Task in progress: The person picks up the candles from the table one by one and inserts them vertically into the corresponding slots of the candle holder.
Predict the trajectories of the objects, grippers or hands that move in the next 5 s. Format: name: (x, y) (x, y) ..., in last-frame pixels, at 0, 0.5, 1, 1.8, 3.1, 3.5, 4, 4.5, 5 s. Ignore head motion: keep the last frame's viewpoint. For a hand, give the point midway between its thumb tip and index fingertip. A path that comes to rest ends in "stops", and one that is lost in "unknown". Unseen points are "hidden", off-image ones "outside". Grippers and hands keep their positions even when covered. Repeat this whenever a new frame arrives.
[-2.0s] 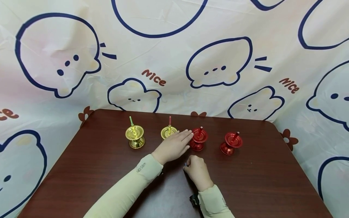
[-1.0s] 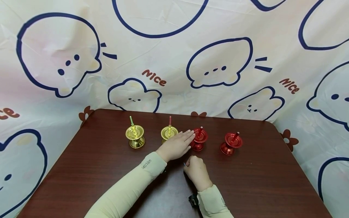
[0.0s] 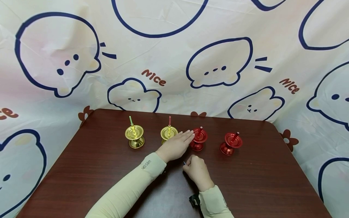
blue-purple birthday candle: (185, 163) (186, 161) (193, 157) (199, 154) (203, 141) (206, 131) (205, 126) (204, 124) (203, 124)
right hand: (184, 167) (184, 165) (190, 158) (195, 149) (200, 136) (203, 130) (203, 122) (202, 120) (201, 120)

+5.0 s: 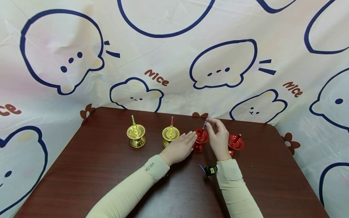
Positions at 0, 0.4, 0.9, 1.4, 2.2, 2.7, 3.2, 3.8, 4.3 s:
right hand: (203, 121) (202, 121) (202, 122) (202, 121) (204, 121) (205, 129) (206, 140) (203, 153) (200, 163)

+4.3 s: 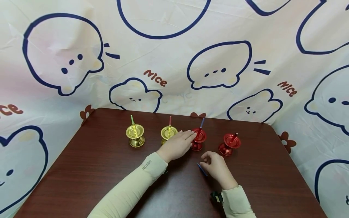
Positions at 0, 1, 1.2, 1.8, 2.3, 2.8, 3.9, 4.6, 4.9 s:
blue birthday candle: (202, 170) (199, 166) (200, 166) (209, 162) (222, 156) (229, 149) (241, 135) (240, 132) (241, 130)
left hand: (191, 140) (197, 143) (199, 144) (205, 143) (211, 144) (216, 150) (222, 152) (225, 153) unknown
right hand: (198, 162) (198, 168) (199, 169) (208, 164) (219, 158) (227, 148) (239, 132) (241, 127) (241, 126)

